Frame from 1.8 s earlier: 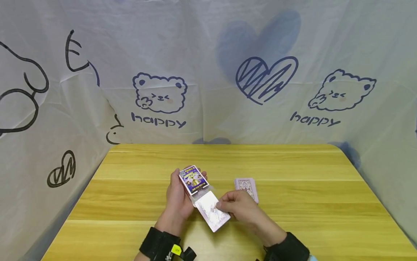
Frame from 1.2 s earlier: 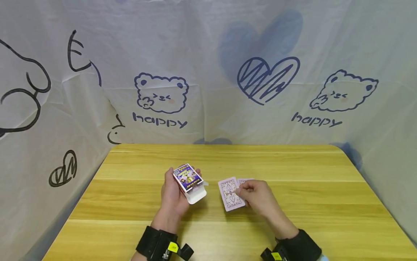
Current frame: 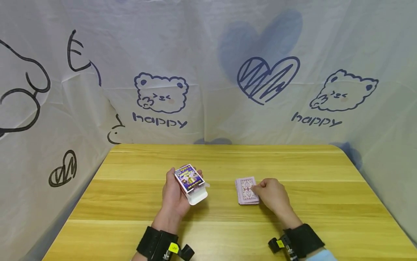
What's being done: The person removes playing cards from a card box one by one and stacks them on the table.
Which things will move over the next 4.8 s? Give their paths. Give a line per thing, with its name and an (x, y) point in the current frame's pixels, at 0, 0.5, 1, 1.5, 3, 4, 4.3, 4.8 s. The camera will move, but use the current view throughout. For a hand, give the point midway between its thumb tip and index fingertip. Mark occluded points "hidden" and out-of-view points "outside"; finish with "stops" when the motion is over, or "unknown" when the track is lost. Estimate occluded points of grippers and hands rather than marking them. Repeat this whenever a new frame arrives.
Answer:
purple playing card box: (190, 180) (190, 180) (191, 181) (199, 183) (204, 185) (200, 184) (196, 182) (188, 179)
left hand: (180, 165) (180, 165) (183, 166) (189, 167) (195, 169) (192, 168) (188, 167) (178, 166)
right hand: (251, 187) (251, 188) (252, 183) (220, 192) (214, 195) (214, 198) (213, 201) (220, 200)

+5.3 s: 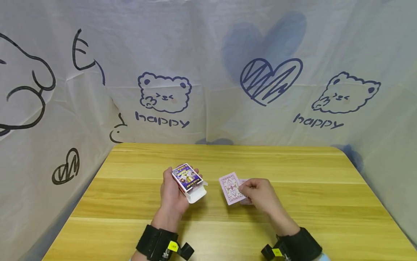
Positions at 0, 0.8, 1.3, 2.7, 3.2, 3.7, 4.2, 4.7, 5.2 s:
purple playing card box: (187, 178) (189, 179) (189, 179) (203, 185) (206, 186) (203, 184) (202, 183) (199, 182) (190, 179)
pink-backed playing card: (232, 188) (249, 185) stops
pink-backed playing card: hidden hidden hidden hidden hidden (209, 203) (210, 206) (210, 208) (219, 201)
left hand: (177, 164) (179, 164) (180, 164) (193, 168) (198, 169) (196, 168) (194, 167) (191, 166) (181, 165)
right hand: (238, 187) (253, 184) (255, 189) (217, 195) (217, 197) (215, 196) (214, 198) (215, 202) (225, 197)

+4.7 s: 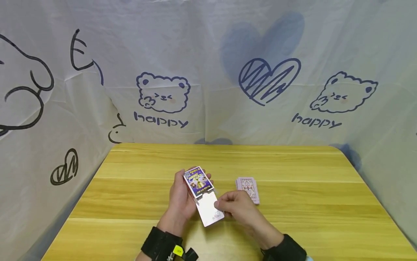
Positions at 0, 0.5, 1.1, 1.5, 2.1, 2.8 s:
purple playing card box: (198, 182) (189, 179) (189, 179) (189, 179) (189, 180) (203, 186)
pink-backed playing card: (209, 208) (218, 201) (247, 185) (248, 186) (248, 190) (248, 190)
left hand: (190, 166) (180, 165) (180, 164) (181, 164) (181, 164) (198, 172)
right hand: (214, 201) (224, 197) (249, 184) (251, 184) (252, 188) (255, 184)

